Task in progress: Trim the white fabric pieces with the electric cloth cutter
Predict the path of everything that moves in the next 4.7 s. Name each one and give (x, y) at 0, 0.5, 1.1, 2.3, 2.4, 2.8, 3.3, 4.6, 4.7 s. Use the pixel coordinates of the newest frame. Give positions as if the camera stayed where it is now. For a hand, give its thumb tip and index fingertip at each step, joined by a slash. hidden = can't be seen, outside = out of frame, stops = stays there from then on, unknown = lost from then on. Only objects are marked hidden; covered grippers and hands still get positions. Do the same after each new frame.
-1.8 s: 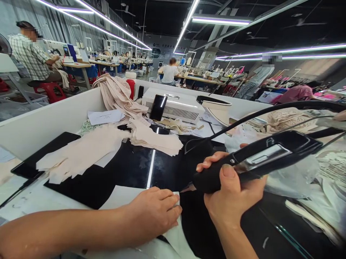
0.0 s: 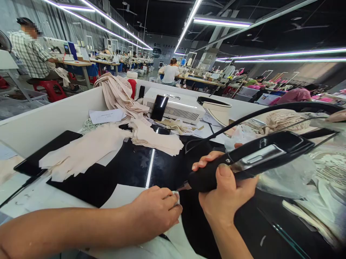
black electric cloth cutter: (249, 160) (250, 160) (312, 202) (297, 201) (298, 200) (304, 204) (307, 204) (307, 202) (306, 201)
white fabric piece: (150, 214) (149, 213) (136, 192) (134, 190) (134, 190) (135, 187) (134, 187) (142, 199) (141, 199)
left hand: (178, 216)/(176, 208) (177, 215)/(175, 207) (179, 222)/(178, 215) (176, 228)/(172, 215) (176, 228)/(172, 215) (175, 222)/(172, 210) (175, 219)/(171, 211) (180, 228)/(172, 225) (179, 227)/(173, 225)
right hand: (212, 155)/(230, 151) (211, 155)/(226, 151) (245, 181)/(268, 182) (233, 181)/(261, 178) (230, 178)/(259, 177) (241, 186)/(261, 179) (241, 186)/(263, 182) (237, 181)/(267, 179) (236, 181)/(266, 179)

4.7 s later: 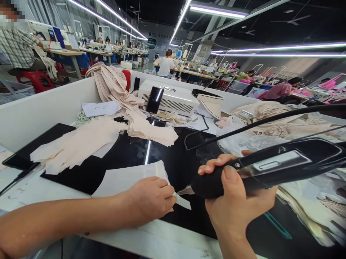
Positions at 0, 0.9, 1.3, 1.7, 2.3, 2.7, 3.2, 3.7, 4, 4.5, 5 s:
black electric cloth cutter: (268, 167) (263, 168) (259, 170) (271, 177) (257, 160) (245, 156) (245, 161) (228, 158) (228, 160) (230, 162) (223, 163)
white fabric piece: (136, 183) (133, 179) (133, 178) (133, 177) (136, 186) (138, 193) (134, 193) stops
left hand: (170, 204)/(164, 203) (164, 200)/(162, 197) (165, 199)/(164, 198) (166, 198)/(159, 198) unknown
right hand: (215, 157)/(241, 154) (217, 157)/(243, 156) (209, 158)/(234, 155) (218, 161)/(247, 159) (221, 149)/(232, 157) (212, 145)/(225, 151) (208, 149)/(223, 152) (196, 149)/(207, 150) (194, 151)/(205, 152) (195, 153)/(208, 152) (188, 156)/(202, 153)

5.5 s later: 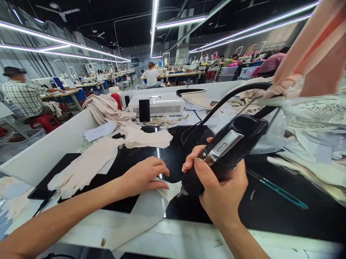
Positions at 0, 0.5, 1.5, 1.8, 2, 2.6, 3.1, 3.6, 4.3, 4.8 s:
black electric cloth cutter: (224, 151) (230, 147) (232, 154) (233, 155) (215, 133) (196, 132) (201, 133) (198, 136) (207, 140) (201, 139)
white fabric piece: (150, 206) (158, 196) (155, 202) (155, 202) (155, 204) (153, 204) stops
left hand: (168, 191)/(168, 181) (156, 193)/(164, 196) (165, 184)/(166, 184) (164, 184)/(167, 184) (164, 185)/(168, 184) (163, 186)/(168, 183) (162, 186)/(168, 183) (163, 186)/(168, 183) (166, 193)/(167, 189) (165, 195)/(168, 191)
right hand: (186, 153)/(201, 151) (191, 149)/(209, 142) unknown

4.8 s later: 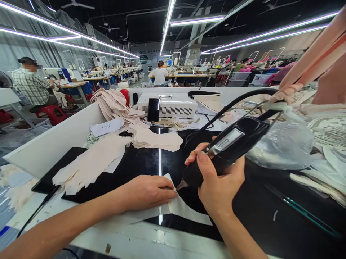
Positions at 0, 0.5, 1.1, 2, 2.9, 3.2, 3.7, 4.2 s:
black electric cloth cutter: (227, 149) hidden hidden hidden hidden (236, 154) (284, 155) (326, 156)
white fabric piece: (157, 209) (157, 209) (154, 195) (153, 197) (156, 198) (156, 196) (159, 202) (164, 182)
left hand: (171, 201)/(174, 197) (170, 201)/(174, 199) (175, 205)/(175, 202) (175, 210)/(177, 210) (179, 217)/(181, 211) (180, 218)/(183, 208) (175, 191)/(173, 193) (169, 146)/(171, 146)
right hand: (195, 145)/(205, 148) (198, 150)/(211, 154) (217, 164)/(238, 162) (216, 160)/(234, 155) (202, 153)/(222, 150) (198, 150)/(214, 154) (245, 168)/(278, 163) (163, 183)/(158, 169)

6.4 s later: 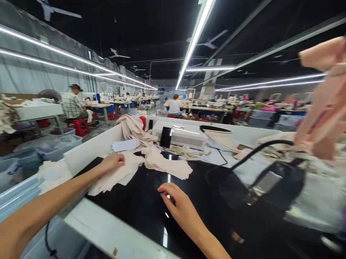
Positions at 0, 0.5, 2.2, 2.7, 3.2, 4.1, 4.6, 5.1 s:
black electric cloth cutter: (266, 194) (266, 194) (266, 194) (266, 194) (266, 194) hidden hidden (225, 173)
white fabric piece: (120, 170) (120, 170) (158, 213) (157, 245) (155, 221) (151, 207) (149, 200) (159, 208)
left hand: (128, 163)/(122, 163) (129, 160)/(126, 158) (174, 197)/(162, 205) (172, 238)/(149, 235) (149, 204)/(153, 213) unknown

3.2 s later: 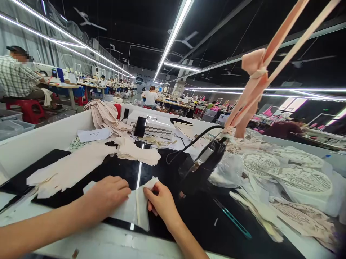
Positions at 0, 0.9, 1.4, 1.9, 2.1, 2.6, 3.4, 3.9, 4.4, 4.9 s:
black electric cloth cutter: (204, 165) hidden hidden (204, 157) (210, 164) (208, 185) (203, 182) (204, 182) (205, 186) (205, 182)
white fabric piece: (125, 204) (123, 193) (121, 187) (130, 193) (129, 195) (127, 195) (128, 193) stops

